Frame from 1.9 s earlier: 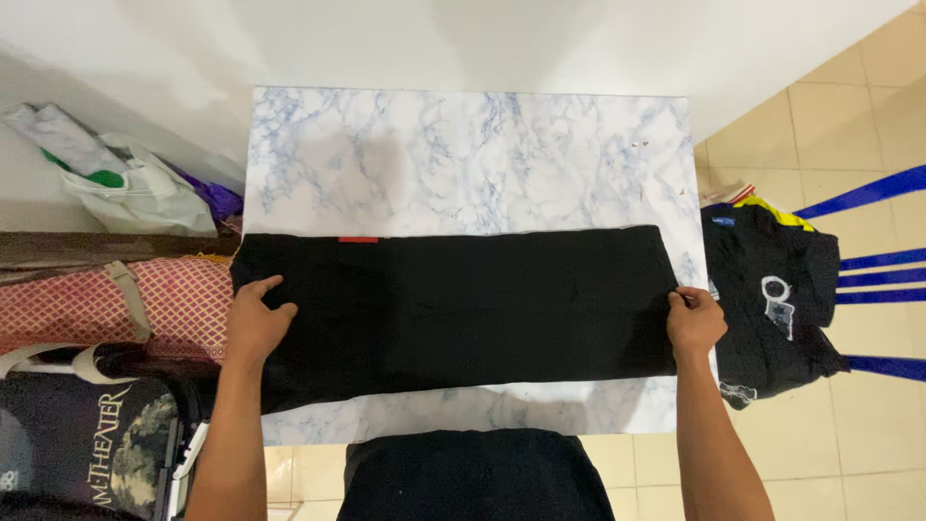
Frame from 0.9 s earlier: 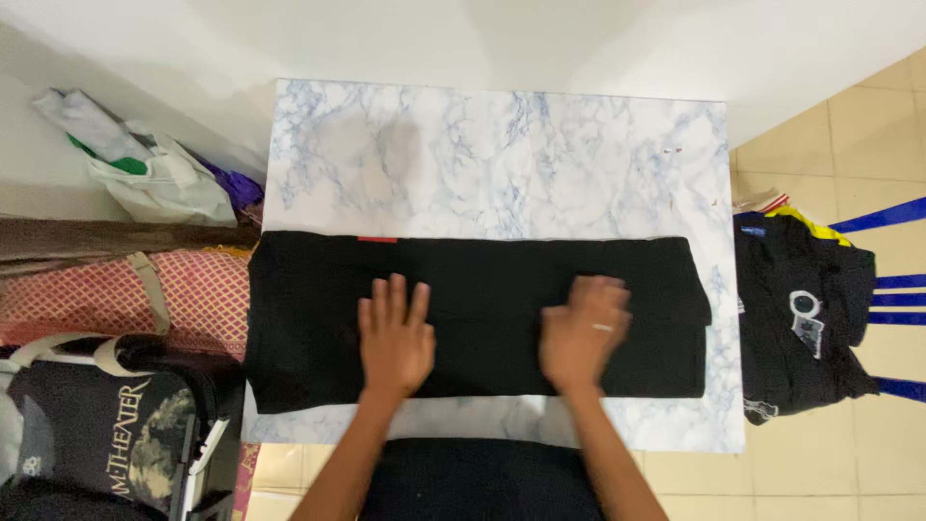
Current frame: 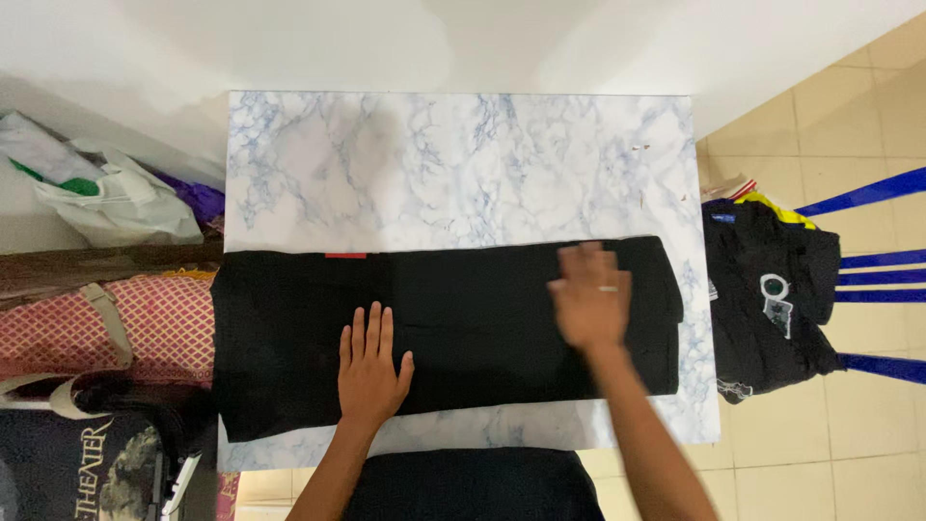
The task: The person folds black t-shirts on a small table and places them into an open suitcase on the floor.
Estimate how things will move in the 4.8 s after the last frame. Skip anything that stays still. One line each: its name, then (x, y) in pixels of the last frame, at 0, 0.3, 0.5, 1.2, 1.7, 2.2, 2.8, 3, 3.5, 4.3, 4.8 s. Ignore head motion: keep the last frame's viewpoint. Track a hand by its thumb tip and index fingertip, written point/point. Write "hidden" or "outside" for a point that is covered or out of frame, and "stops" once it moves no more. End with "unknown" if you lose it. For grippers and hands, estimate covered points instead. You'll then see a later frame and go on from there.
black t-shirt with orange print: (449, 331) (449, 331) (449, 331) (449, 331) (449, 331) (439, 304) (429, 321) (410, 317) (397, 331) stops
left hand: (407, 354)/(385, 313) (394, 352)/(373, 306) (350, 321)/(333, 286) (387, 299)/(369, 260) (642, 282)/(702, 260) (638, 277)/(655, 273) (622, 281)/(641, 271) (593, 279)/(622, 273) (511, 294)/(534, 283) (441, 305)/(476, 278) (423, 267)/(434, 243)
right hand: (557, 287)/(570, 254) (617, 282)/(656, 258) (533, 312)/(554, 278) (639, 296)/(673, 274) (644, 345)/(696, 344) (652, 352)/(670, 349) (640, 358)/(663, 342) (608, 360)/(624, 342) (525, 375)/(536, 319) (461, 377)/(460, 320) (436, 390)/(436, 324)

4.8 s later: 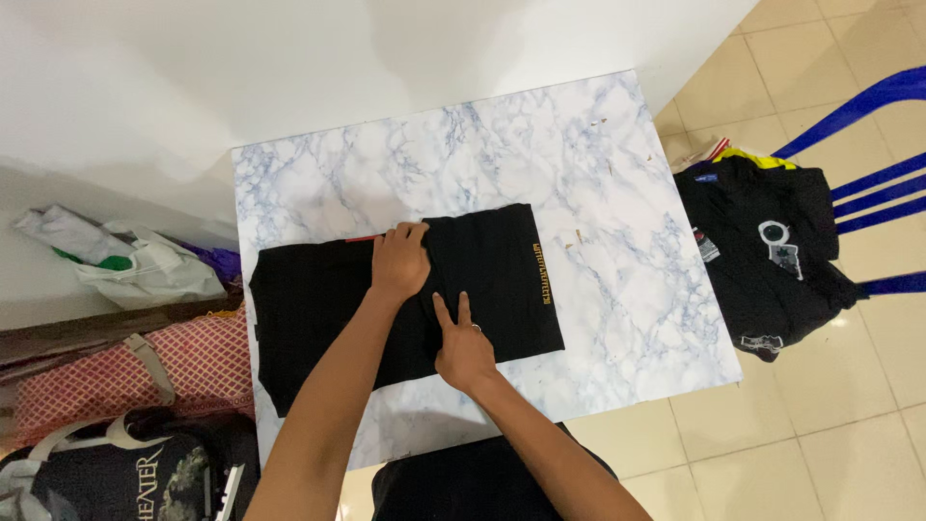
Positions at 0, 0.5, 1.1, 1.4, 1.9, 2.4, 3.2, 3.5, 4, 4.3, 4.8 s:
left hand: (420, 250)/(426, 228) (436, 237)/(411, 204) (466, 279)/(460, 244) (466, 280)/(460, 242) (468, 278)/(461, 240) (467, 280)/(460, 243) (474, 279)/(457, 239) (480, 269)/(466, 231) (474, 276)/(455, 236) stops
right hand: (450, 354)/(439, 294) (431, 381)/(419, 319) (486, 296)/(499, 261) (493, 296)/(504, 260) (494, 297)/(506, 261) (494, 300)/(504, 262) (494, 253)/(515, 219) (479, 241)/(500, 206) (481, 252)/(499, 214) (470, 258)/(486, 223) (454, 261)/(450, 228)

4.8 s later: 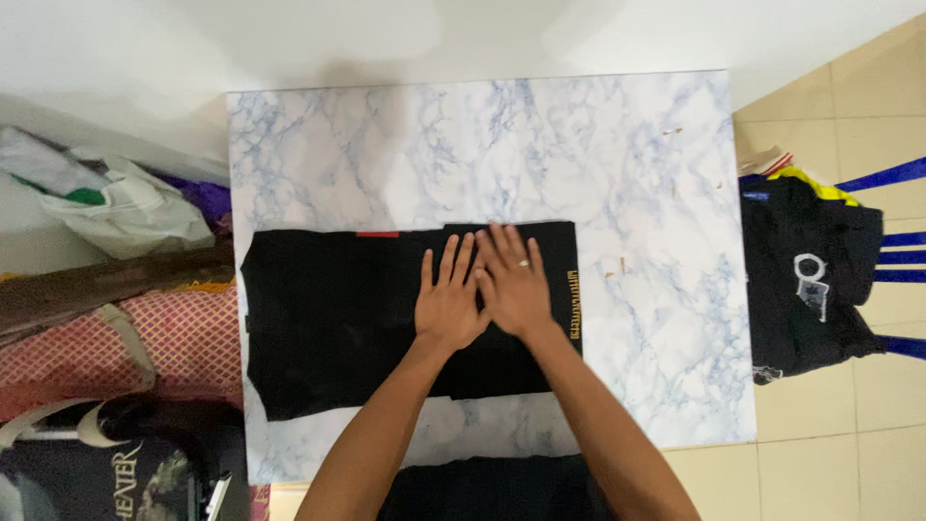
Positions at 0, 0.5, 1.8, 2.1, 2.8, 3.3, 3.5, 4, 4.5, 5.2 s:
left hand: (494, 297)/(480, 245) (491, 287)/(475, 236) (493, 243)/(478, 193) (492, 236)/(477, 185) (486, 226)/(475, 175) (483, 228)/(476, 179) (487, 225)/(476, 173) (486, 225)/(479, 178) (484, 208)/(474, 157) (493, 210)/(481, 162)
right hand: (477, 273)/(478, 234) (497, 275)/(509, 235) (527, 180)/(558, 147) (503, 193)/(515, 159) (528, 174)/(554, 142) (487, 222)/(511, 184) (514, 194)/(545, 170) (539, 152)/(575, 125) (542, 182)/(566, 158) (465, 186)/(478, 150)

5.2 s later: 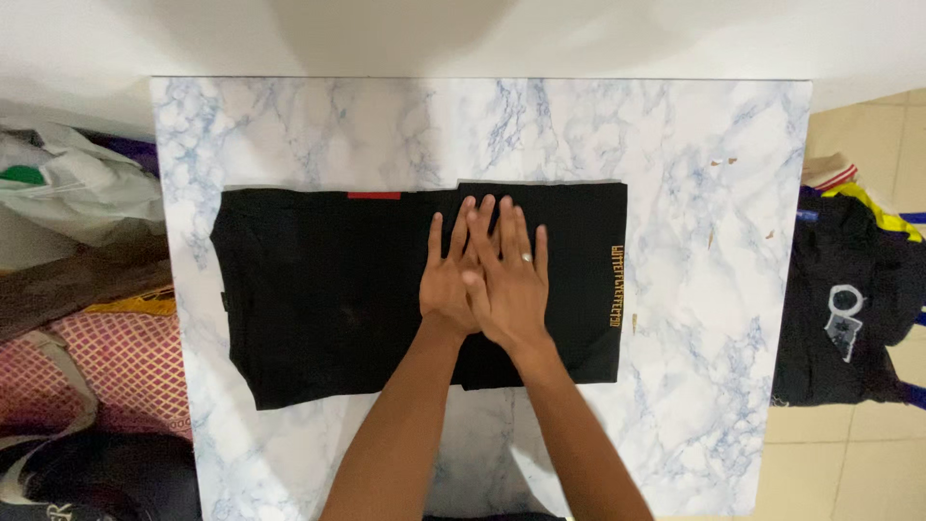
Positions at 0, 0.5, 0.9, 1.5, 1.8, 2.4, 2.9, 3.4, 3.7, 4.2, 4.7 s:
black t-shirt with orange print: (420, 289) (420, 289) (420, 289) (452, 305) (465, 359) (466, 382) (477, 380) (477, 380) (477, 380) (471, 386) (470, 399)
left hand: (509, 277)/(500, 214) (508, 276)/(502, 212) (513, 281)/(506, 219) (413, 335)/(393, 288) (416, 424)/(399, 376) (349, 458)/(324, 429) (376, 485)/(359, 441) (390, 466)/(375, 418) (392, 470)/(378, 422) (390, 470)/(375, 430) (394, 471)/(378, 430)
right hand: (478, 257)/(498, 206) (508, 294)/(551, 253) (581, 301)/(623, 269) (556, 324)/(597, 285) (567, 388)/(610, 353) (527, 420)/(556, 386) (487, 435)/(515, 395) (479, 480)/(520, 447) (476, 434)/(527, 401) (590, 375)/(630, 334) (573, 403)/(609, 362)

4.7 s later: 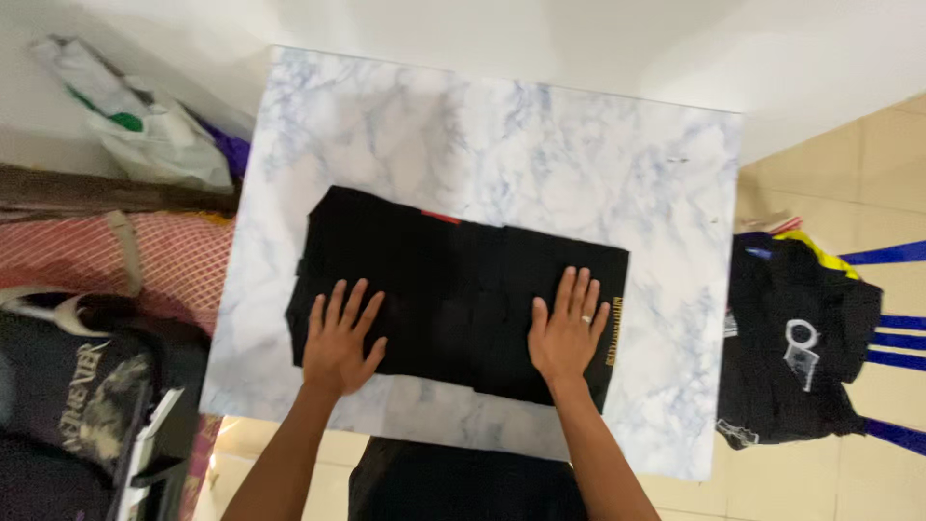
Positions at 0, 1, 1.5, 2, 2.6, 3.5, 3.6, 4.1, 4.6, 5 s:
black t-shirt with orange print: (456, 302) (474, 287) (474, 287) (474, 287) (474, 287) (474, 287) (474, 287) (459, 279) (466, 284) (465, 291)
left hand: (384, 345)/(380, 298) (530, 278)/(537, 241) (508, 268)/(501, 217) (393, 322)/(374, 275) (427, 370)/(422, 330) (438, 343)/(437, 319) (470, 325)/(479, 305) (606, 258)/(633, 257) (616, 247)/(623, 249) (599, 222)/(606, 225)
right hand: (538, 304)/(568, 272) (549, 260)/(570, 233) (540, 267)/(569, 235) (593, 338)/(635, 320) (530, 350)/(542, 320) (604, 393)/(632, 377) (618, 384)/(655, 380) (600, 363)/(620, 355) (612, 367)/(617, 368) (582, 372)/(590, 377)

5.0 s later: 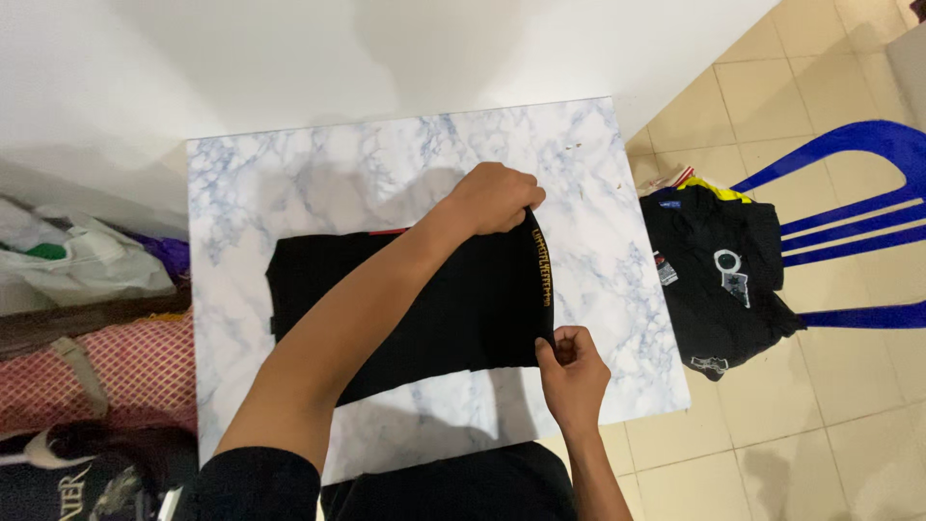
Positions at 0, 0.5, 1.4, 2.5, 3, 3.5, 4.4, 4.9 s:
black t-shirt with orange print: (420, 304) (388, 326) (380, 310) (382, 313) (382, 313) (416, 342) (425, 330) (431, 300)
left hand: (516, 208)/(523, 209) (430, 218)/(438, 221) (288, 267)/(292, 254) (303, 304)/(287, 271) (322, 309)/(307, 275) (374, 333)/(355, 294) (421, 352)/(402, 310) (429, 319)/(413, 281)
right hand: (542, 341)/(550, 343) (454, 369)/(464, 367) (312, 392)/(320, 379) (357, 263)/(381, 224) (373, 312)/(389, 276) (426, 335)/(442, 298) (427, 349)/(451, 309) (438, 267)/(465, 234)

